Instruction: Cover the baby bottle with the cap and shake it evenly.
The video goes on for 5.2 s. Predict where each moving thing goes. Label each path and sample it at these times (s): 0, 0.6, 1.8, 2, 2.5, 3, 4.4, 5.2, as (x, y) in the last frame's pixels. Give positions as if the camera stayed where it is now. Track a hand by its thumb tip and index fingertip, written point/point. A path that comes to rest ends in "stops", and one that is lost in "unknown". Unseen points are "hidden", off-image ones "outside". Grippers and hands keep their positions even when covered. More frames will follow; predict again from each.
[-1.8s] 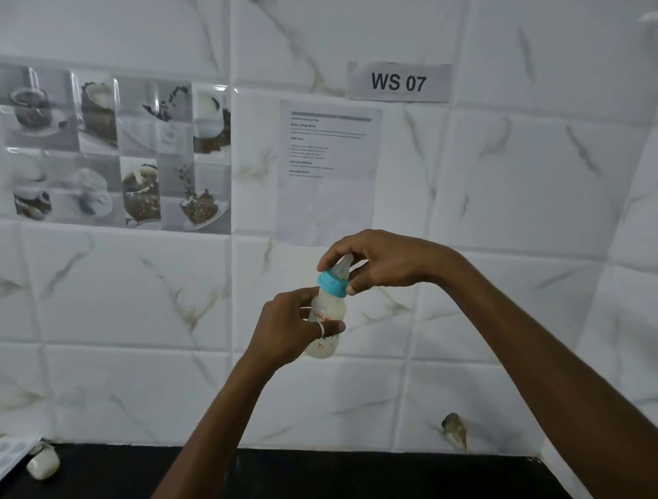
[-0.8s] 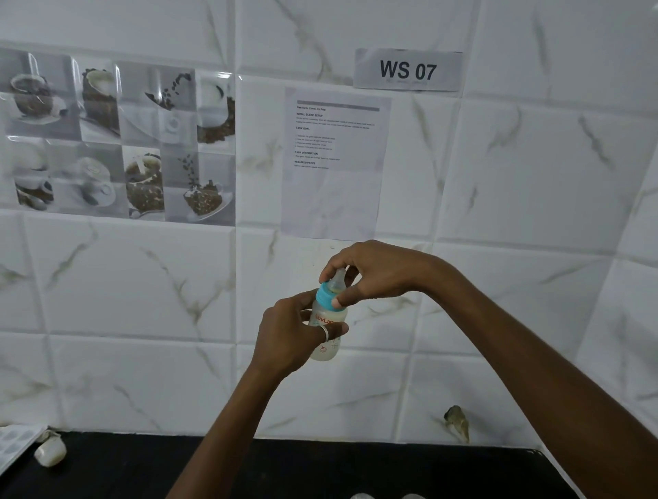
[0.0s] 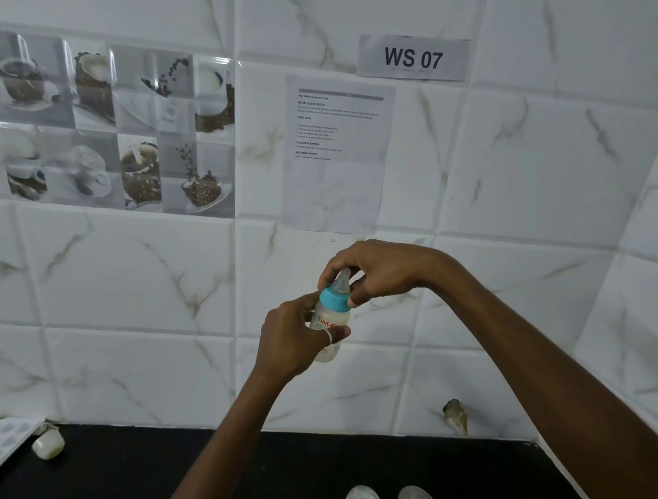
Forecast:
left hand: (345, 324)/(322, 294) (346, 328)/(323, 299) (348, 328)/(327, 298) (348, 328)/(328, 298) (349, 326)/(329, 296) (348, 321)/(326, 291) (348, 330)/(343, 306) (347, 330)/(342, 304)
right hand: (350, 298)/(322, 285) (350, 303)/(322, 290) (345, 309)/(330, 285) (349, 303)/(333, 280) (344, 306)/(332, 285) (327, 302)/(343, 286) (340, 310)/(342, 278) (328, 308)/(347, 276)

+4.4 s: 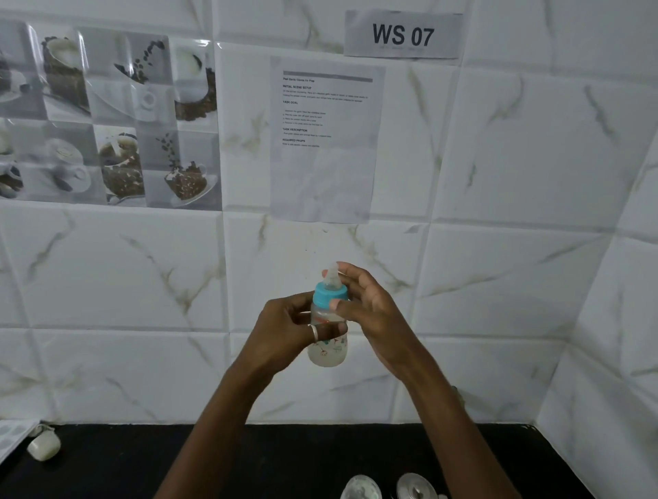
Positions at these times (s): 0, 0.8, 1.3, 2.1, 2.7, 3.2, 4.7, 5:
clear baby bottle: (328, 335) (330, 335) (321, 327) (327, 328) (327, 319) (322, 368) (333, 326) (329, 337)
blue bottle cap with teat: (330, 293) (330, 293) (327, 294) (328, 286) (331, 284) (328, 335) (352, 292) (344, 297)
left hand: (340, 322)/(335, 298) (339, 322)/(334, 296) (333, 317)/(316, 289) (338, 313)/(326, 294) (335, 304)/(317, 284) (328, 367)/(312, 331) (253, 323)/(253, 316) (253, 326)/(253, 319)
right hand: (331, 303)/(333, 269) (318, 301)/(338, 267) (314, 297)/(330, 276) (319, 294)/(325, 268) (312, 289)/(338, 261) (305, 360)/(315, 338) (334, 309)/(331, 304) (329, 315)/(326, 309)

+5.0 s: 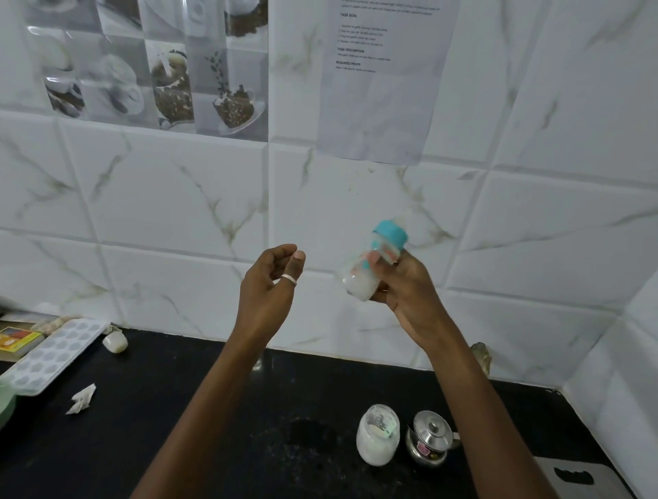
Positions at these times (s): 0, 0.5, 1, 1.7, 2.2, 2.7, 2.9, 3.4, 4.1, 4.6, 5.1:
clear baby bottle: (370, 271) (412, 239) (381, 256) (409, 239) (375, 262) (432, 226) (388, 262) (429, 236) (397, 247) (400, 250) (402, 242)
blue bottle cap with teat: (390, 234) (453, 227) (409, 223) (449, 220) (402, 225) (478, 215) (414, 226) (476, 225) (431, 219) (430, 218) (439, 216)
left hand: (298, 253)/(296, 247) (291, 252)/(290, 246) (293, 249)/(293, 244) (298, 250)/(297, 245) (296, 245)/(299, 239) (297, 242)/(297, 237) (301, 242)/(300, 238) (304, 244)/(303, 239) (306, 245)/(305, 239) (305, 240)/(305, 235) (305, 241)/(303, 234)
right hand: (373, 248)/(369, 244) (419, 223)/(408, 224) (381, 238)/(382, 229) (423, 220)/(409, 218) (375, 239)/(377, 234) (444, 214)/(429, 210) (390, 242)/(389, 231) (440, 222)/(429, 217) (404, 224)/(401, 221) stops

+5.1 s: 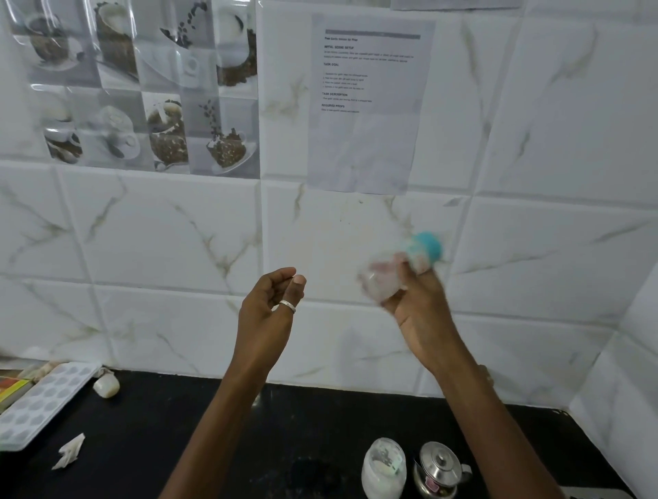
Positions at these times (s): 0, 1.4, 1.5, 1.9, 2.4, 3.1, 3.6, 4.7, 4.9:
clear baby bottle: (393, 273) (371, 295) (394, 274) (405, 264) (375, 292) (382, 280) (391, 272) (372, 293) (399, 264)
blue bottle cap with teat: (427, 247) (392, 254) (425, 245) (445, 249) (397, 253) (409, 246) (426, 245) (392, 254) (435, 242)
right hand: (397, 256)/(391, 252) (376, 274)/(370, 260) (409, 251)/(395, 246) (417, 249)/(405, 245) (379, 266)/(377, 259) (390, 255)/(385, 248) (400, 254)/(394, 250) (375, 270)/(373, 262) (405, 248)/(402, 242)

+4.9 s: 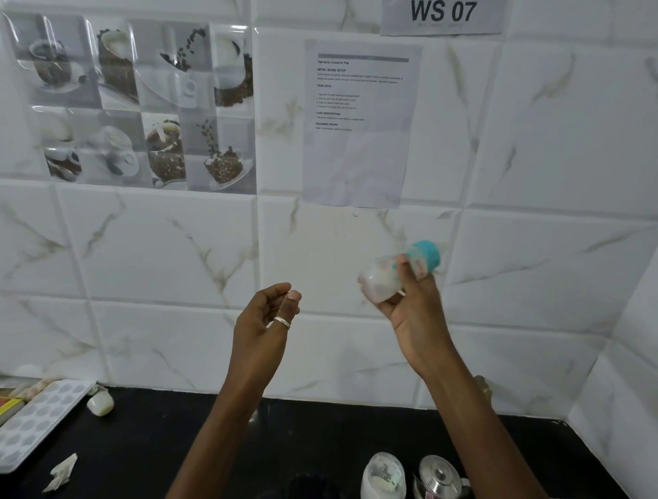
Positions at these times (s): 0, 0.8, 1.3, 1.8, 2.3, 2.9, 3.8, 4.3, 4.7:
clear baby bottle: (392, 277) (373, 294) (385, 282) (362, 295) (370, 282) (401, 264) (383, 280) (380, 279) (372, 290)
blue bottle cap with teat: (426, 255) (396, 256) (416, 256) (384, 257) (402, 252) (438, 245) (409, 246) (412, 245) (396, 254)
right hand: (397, 261)/(394, 255) (377, 268)/(377, 259) (389, 264)/(387, 257) (366, 273)/(362, 260) (377, 263)/(373, 258) (413, 249)/(399, 243) (396, 255)/(385, 252) (386, 254)/(383, 255) (372, 270)/(374, 255)

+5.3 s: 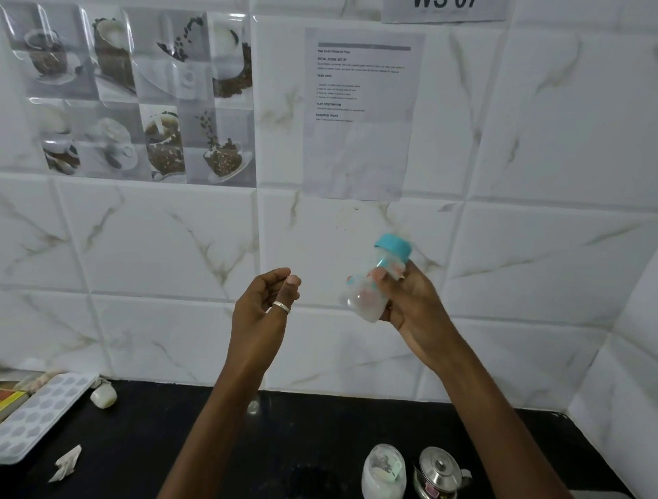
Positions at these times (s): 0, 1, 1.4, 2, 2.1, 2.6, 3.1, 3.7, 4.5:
clear baby bottle: (374, 287) (368, 288) (387, 273) (385, 275) (407, 257) (382, 278) (389, 278) (399, 267) (388, 273)
blue bottle cap with teat: (393, 247) (389, 246) (413, 238) (410, 239) (447, 234) (407, 240) (416, 242) (435, 238) (414, 234)
right hand: (374, 265)/(374, 252) (370, 265)/(368, 254) (395, 251)/(388, 242) (392, 254)/(389, 241) (421, 238)/(411, 234) (388, 254)/(388, 244) (389, 256)/(393, 248) (411, 247)/(407, 241) (397, 252)/(391, 242)

